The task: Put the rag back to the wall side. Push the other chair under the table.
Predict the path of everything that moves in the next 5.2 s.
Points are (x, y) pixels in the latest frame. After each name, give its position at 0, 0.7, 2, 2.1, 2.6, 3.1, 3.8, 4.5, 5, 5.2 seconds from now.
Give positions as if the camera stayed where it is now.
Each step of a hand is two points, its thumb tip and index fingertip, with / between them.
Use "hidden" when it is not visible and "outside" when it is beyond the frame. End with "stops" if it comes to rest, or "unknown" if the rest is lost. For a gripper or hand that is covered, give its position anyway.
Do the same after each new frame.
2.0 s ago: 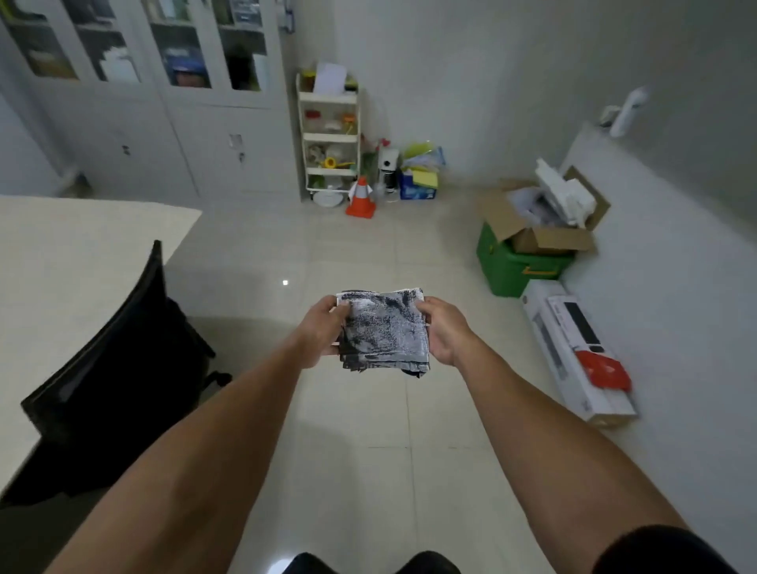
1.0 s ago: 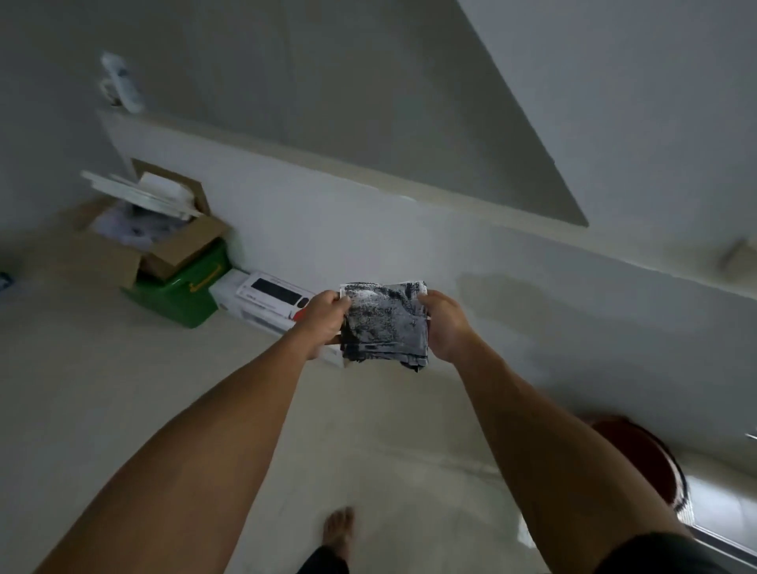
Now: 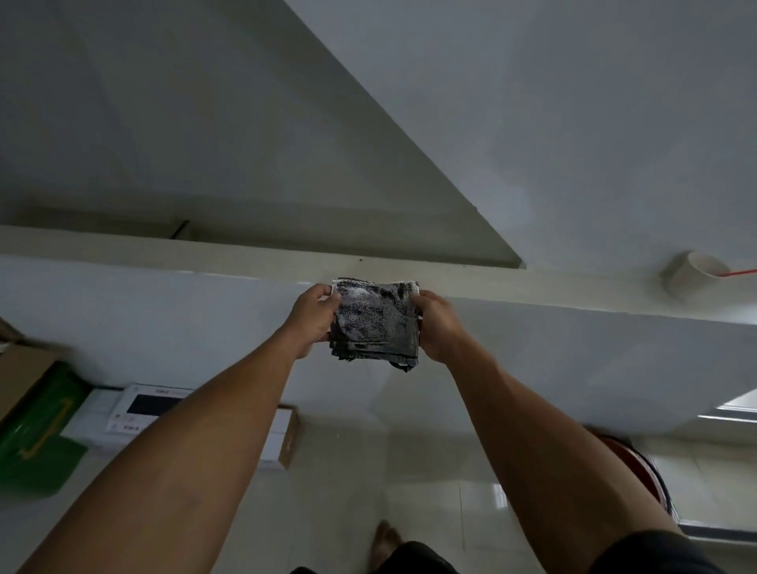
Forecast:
folded black and grey rag: (375, 321) (397, 262) (392, 268) (392, 268) hidden hidden hidden hidden hidden hidden
left hand: (337, 292)/(340, 296) (365, 255)/(369, 263) (190, 314)/(191, 312) (158, 343)/(159, 343) outside unknown
right hand: (412, 301)/(403, 305) (427, 271)/(423, 270) (252, 284)/(244, 284) (224, 300)/(216, 302) outside unknown

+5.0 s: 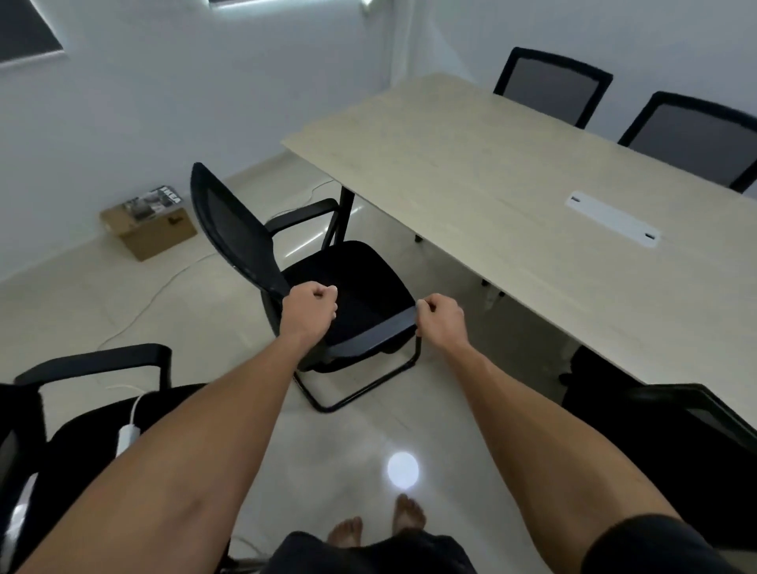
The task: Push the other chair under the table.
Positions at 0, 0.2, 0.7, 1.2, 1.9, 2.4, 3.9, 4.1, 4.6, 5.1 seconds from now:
black mesh-back cantilever chair: (317, 278) (317, 278) (317, 278) (308, 297) (337, 292) (374, 278) (368, 274) (379, 269) (395, 265) (399, 264)
left hand: (331, 287)/(335, 304) (320, 278)/(326, 293) (282, 284)/(288, 305) (234, 266)/(228, 263) (301, 252)/(308, 252) (370, 227)/(347, 226) (343, 203)/(319, 187) (361, 199)/(336, 179) (384, 195)/(357, 179) (389, 191)/(378, 176)
right hand: (424, 305)/(420, 319) (407, 293)/(403, 305) (398, 301)/(393, 307) (388, 331)/(400, 333) (422, 321)/(424, 318) (441, 294)/(446, 291) (386, 228)/(391, 229) (405, 220)/(409, 223) (428, 212)/(431, 224) (439, 215)/(447, 217)

